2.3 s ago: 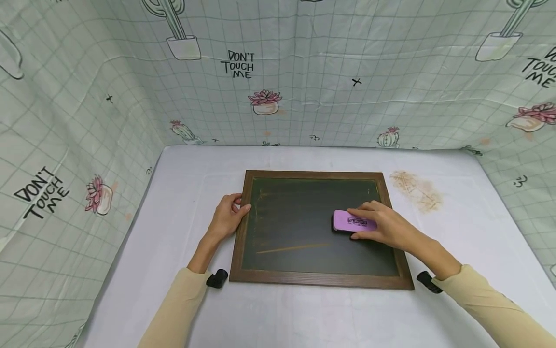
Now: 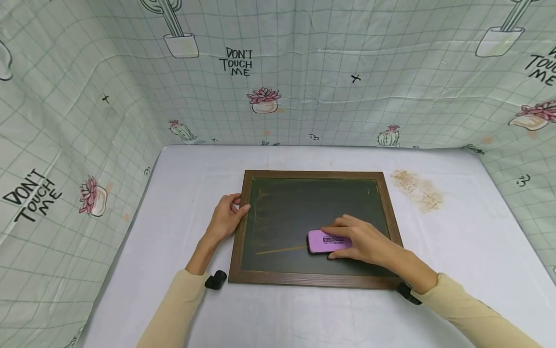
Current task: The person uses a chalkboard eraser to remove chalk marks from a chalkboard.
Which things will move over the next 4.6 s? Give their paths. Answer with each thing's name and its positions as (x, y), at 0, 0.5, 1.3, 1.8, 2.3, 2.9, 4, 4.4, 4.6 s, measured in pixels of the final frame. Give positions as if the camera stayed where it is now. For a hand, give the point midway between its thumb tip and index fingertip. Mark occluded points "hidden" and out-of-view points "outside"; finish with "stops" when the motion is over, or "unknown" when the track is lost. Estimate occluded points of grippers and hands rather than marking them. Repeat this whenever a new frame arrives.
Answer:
purple chalkboard eraser: (329, 242) (318, 243) (299, 246) (288, 249) (274, 251) (265, 254) (288, 252) (297, 251) (302, 250)
right hand: (327, 243) (316, 244) (297, 248) (286, 251) (274, 255) (265, 257) (288, 253) (296, 252) (301, 251)

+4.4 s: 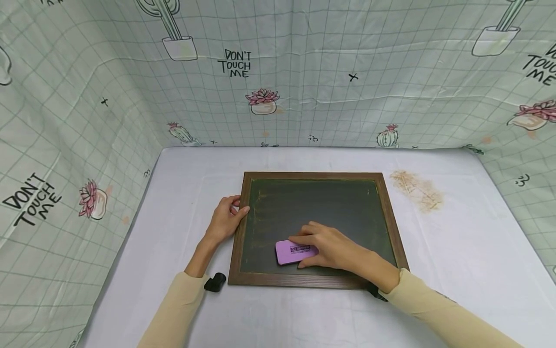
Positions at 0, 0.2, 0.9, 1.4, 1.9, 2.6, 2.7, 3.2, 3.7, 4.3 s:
purple chalkboard eraser: (296, 251) (301, 250) (321, 246) (337, 243) (351, 240) (361, 223) (364, 220) (373, 207) (383, 196) (401, 186)
right hand: (296, 252) (301, 251) (319, 247) (336, 245) (349, 243) (359, 227) (361, 223) (370, 211) (380, 199) (399, 187)

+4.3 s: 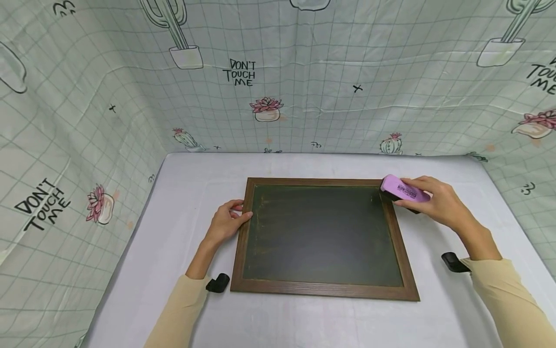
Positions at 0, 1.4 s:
purple chalkboard eraser: (405, 192) (427, 196)
right hand: (402, 194) (424, 195)

